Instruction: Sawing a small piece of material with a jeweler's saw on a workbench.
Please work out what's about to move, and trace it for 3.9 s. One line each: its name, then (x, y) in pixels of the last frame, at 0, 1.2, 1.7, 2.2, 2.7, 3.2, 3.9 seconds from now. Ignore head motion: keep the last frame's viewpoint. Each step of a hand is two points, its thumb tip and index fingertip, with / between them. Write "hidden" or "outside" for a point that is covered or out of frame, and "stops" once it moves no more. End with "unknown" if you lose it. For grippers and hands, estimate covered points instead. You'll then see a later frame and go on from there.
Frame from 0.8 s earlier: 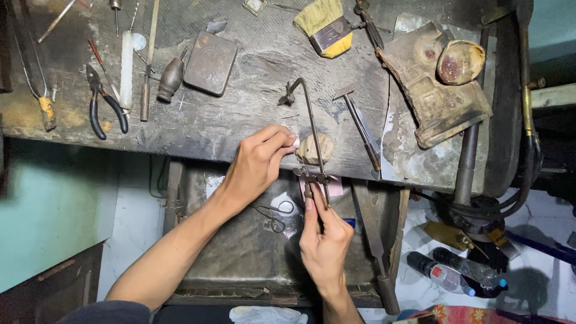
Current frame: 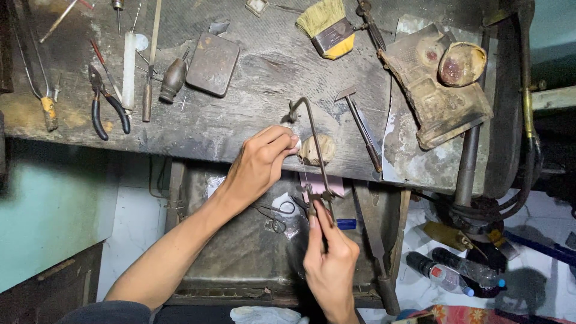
jeweler's saw with wooden handle: (315, 173) (310, 156) (315, 180) (315, 181) (309, 148) (309, 166) (307, 156)
right hand: (314, 223)/(318, 202) (306, 202)/(309, 182) (314, 229)/(317, 209) (314, 232)/(317, 210) (306, 195)/(308, 176) (307, 213)/(306, 196) (305, 204)/(307, 186)

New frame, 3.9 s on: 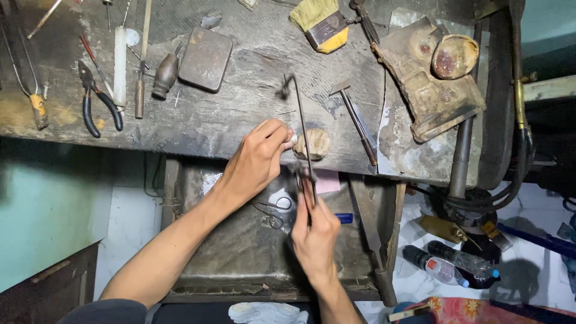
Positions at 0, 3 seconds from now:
jeweler's saw with wooden handle: (302, 151) (361, 140)
left hand: (284, 139)/(287, 143) (287, 146)/(281, 119)

